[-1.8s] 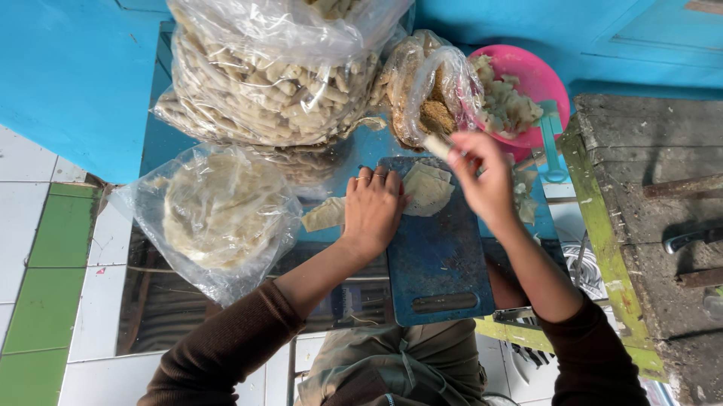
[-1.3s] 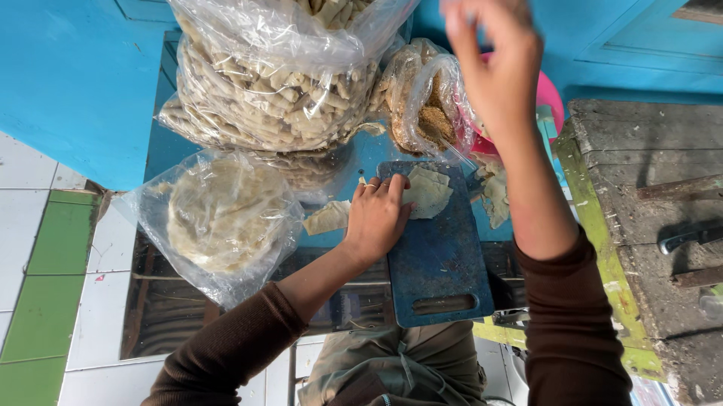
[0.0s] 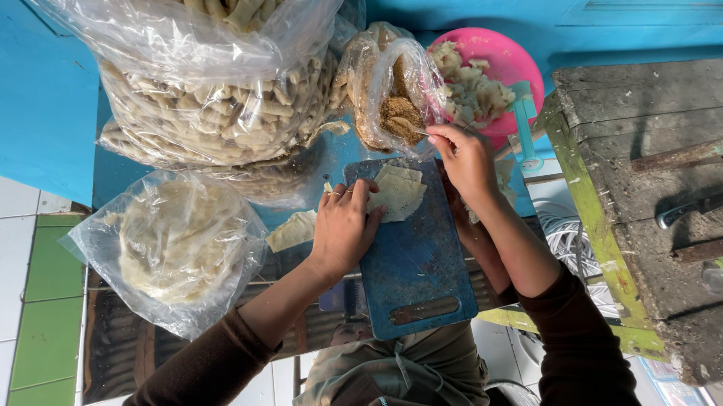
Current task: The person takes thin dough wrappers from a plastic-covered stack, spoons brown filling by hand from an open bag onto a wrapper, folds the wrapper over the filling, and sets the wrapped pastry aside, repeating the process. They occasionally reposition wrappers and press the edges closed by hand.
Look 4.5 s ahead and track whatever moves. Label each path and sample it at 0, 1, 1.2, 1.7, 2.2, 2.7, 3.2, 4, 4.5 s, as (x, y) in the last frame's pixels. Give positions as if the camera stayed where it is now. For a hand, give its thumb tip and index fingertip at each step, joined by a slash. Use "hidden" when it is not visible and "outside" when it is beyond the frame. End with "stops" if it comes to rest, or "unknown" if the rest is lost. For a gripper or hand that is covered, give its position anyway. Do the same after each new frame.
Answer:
small spoon: (411, 127) (412, 197) (422, 175) (411, 132) stops
left hand: (383, 207)/(372, 190) (390, 208)/(377, 181) (380, 208)/(378, 181) (378, 205)/(373, 179) (387, 208)/(378, 181) (384, 226)/(385, 206) (382, 202)/(378, 199) stops
right hand: (426, 130)/(426, 121) (447, 201)/(444, 191) (460, 183)/(454, 175) (395, 201)/(396, 188) (428, 186)/(441, 175) (414, 194)/(423, 184) (398, 222)/(401, 200) (397, 196)/(400, 187) (394, 199)/(397, 188)

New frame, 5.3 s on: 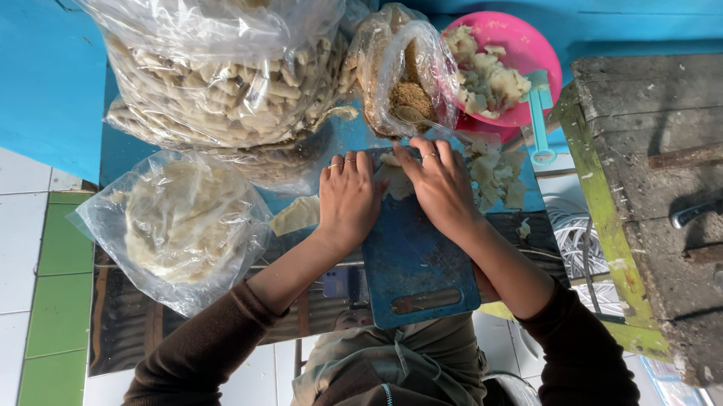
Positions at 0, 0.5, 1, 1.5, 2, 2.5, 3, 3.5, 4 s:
small spoon: (419, 120) (419, 120) (419, 120) (424, 108) (418, 116) (430, 143) (415, 176) (427, 115) (416, 117)
small dough wrapper piece: (392, 160) (398, 145) hidden hidden hidden hidden hidden hidden hidden
torn dough wrapper scrap: (296, 215) (296, 215) (296, 215) (296, 215) (296, 215) (296, 215) (296, 215) (296, 215) (311, 218)
left hand: (386, 178)/(368, 168) (392, 175)/(378, 166) (393, 181)/(388, 161) (392, 183)/(385, 163) (388, 184)/(382, 166) (398, 192)/(380, 166) (393, 198)/(380, 171) (359, 168)/(358, 156) (321, 203)/(315, 196)
right hand: (417, 171)/(397, 144) (406, 142)/(404, 124) outside (432, 111)/(432, 100) (419, 114)/(418, 104) (444, 143)/(435, 135) (433, 178)/(428, 171) (439, 124)/(436, 115) (426, 131)/(424, 121)

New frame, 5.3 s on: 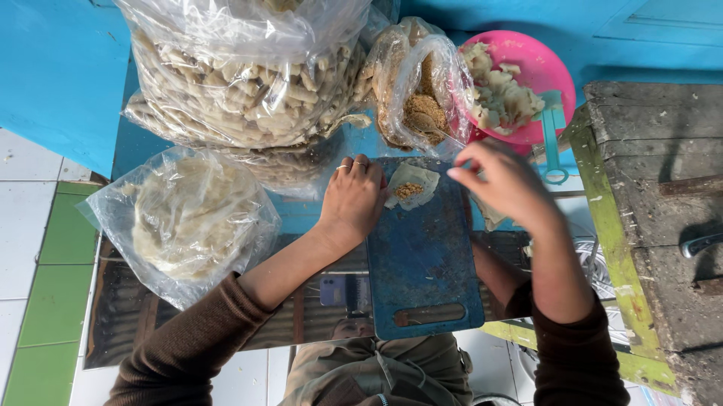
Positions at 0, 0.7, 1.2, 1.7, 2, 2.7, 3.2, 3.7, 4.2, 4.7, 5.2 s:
small dough wrapper piece: (411, 186) (408, 187) (405, 181) (403, 183) (404, 181) (403, 179) (404, 178) (405, 176) (400, 166) (414, 136) hidden
left hand: (388, 193)/(375, 180) (394, 212)/(398, 194) (392, 210)/(393, 201) (393, 192)/(393, 182) (399, 204)/(394, 197) (402, 202)/(396, 197) (394, 183)/(388, 179) (397, 177)/(383, 176) (405, 204)/(378, 162) (408, 204)/(389, 163) (200, 263)/(122, 250)
right hand: (452, 178)/(464, 164) (419, 190)/(425, 172) (417, 210)/(409, 200) (407, 191)/(411, 180) (415, 194)/(414, 185) (412, 196)/(412, 186) (406, 182)/(408, 173) (412, 172)/(412, 167) (424, 177)/(401, 153) (428, 133)/(433, 121) outside

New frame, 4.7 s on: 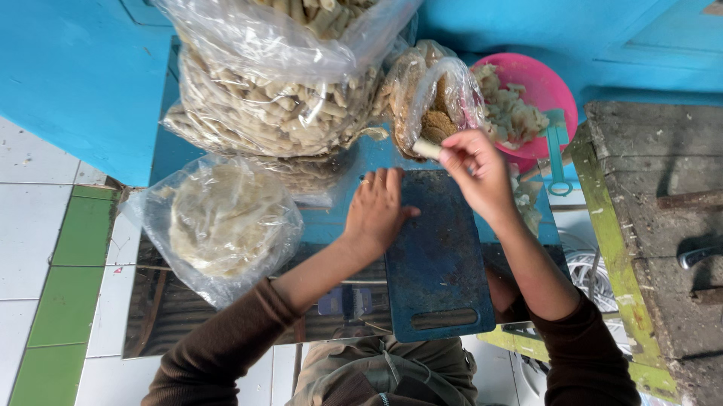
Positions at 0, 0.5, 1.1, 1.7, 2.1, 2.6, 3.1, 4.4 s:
clear plastic bag: (215, 226) (215, 226) (273, 206) (434, 103) (432, 94) (427, 106) (440, 144) (436, 113)
stack of round dough wrappers: (226, 220) (226, 220) (273, 187) (419, 105) (400, 80) (411, 98) (411, 157) (375, 220)
left hand: (417, 213)/(400, 174) (221, 264)/(150, 251) (251, 206)/(250, 183) (372, 71)/(381, 42) (339, 36)/(341, 36) (353, 38)/(348, 48) (408, 89)/(411, 96) (217, 43)/outside
right hand: (439, 147)/(443, 135) (359, 1)/outside (352, 179)/(340, 162) (516, 104)/(514, 84) (592, 113)/(593, 108) (506, 142)/(504, 130) (426, 179)/(450, 112) (436, 171)/(455, 136)

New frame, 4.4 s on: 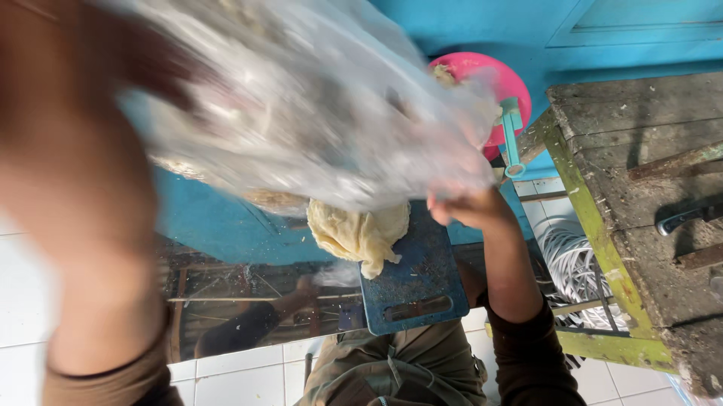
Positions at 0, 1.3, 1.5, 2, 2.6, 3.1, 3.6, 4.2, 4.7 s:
clear plastic bag: (322, 113) (653, 107) stops
stack of round dough wrappers: (358, 226) (366, 219) (365, 223) (344, 201) (358, 192) (395, 158) (389, 166) (401, 169) (351, 193)
left hand: (156, 80)/outside (347, 212)/(317, 190) (349, 210)/(326, 189) (334, 186)/(313, 177) (335, 189)/(315, 175) (346, 213)/(334, 178) (332, 190)/(310, 167) (381, 225)/(360, 191) (280, 186)/(351, 172)
right hand: (409, 172)/(424, 137) outside (716, 182)/outside (366, 271)/(350, 251) (384, 190)/(388, 153) (423, 152)/(426, 135) (419, 158)/(420, 141) (415, 172)/(420, 154) (378, 212)/(372, 199)

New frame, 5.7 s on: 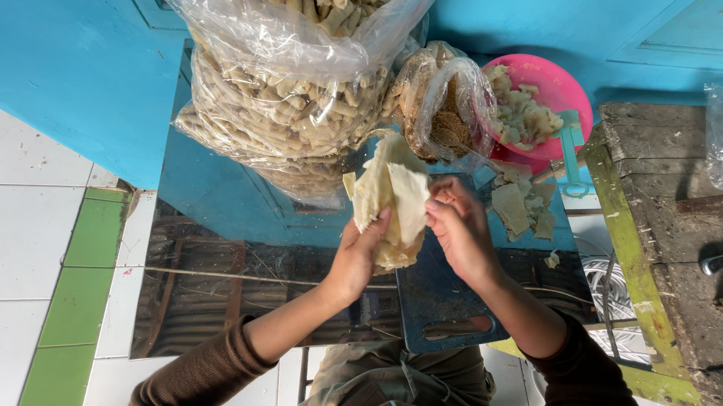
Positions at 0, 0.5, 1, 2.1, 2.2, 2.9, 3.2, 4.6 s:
stack of round dough wrappers: (386, 203) (363, 238) (301, 265) (309, 235) (319, 234) (362, 236) (363, 238) (291, 283)
round dough wrapper: (410, 201) (425, 221) (471, 210) (420, 212) (420, 215) (428, 212) stops
round dough wrapper: hidden hidden hidden hidden hidden (374, 227) (375, 224) (476, 163)
left hand: (383, 217)/(393, 201) (327, 223)/(346, 216) (258, 247)/(278, 239) (269, 256)/(292, 229) (280, 258)/(303, 229) (351, 274)/(367, 246) (361, 269)/(368, 248) (240, 287)/(262, 270)
right hand: (428, 208)/(430, 194) (455, 202)/(448, 196) (509, 194)/(501, 187) (413, 267)/(401, 240) (415, 266)/(408, 238) (389, 271)/(385, 261) (388, 265)/(382, 258) (471, 203)/(471, 175)

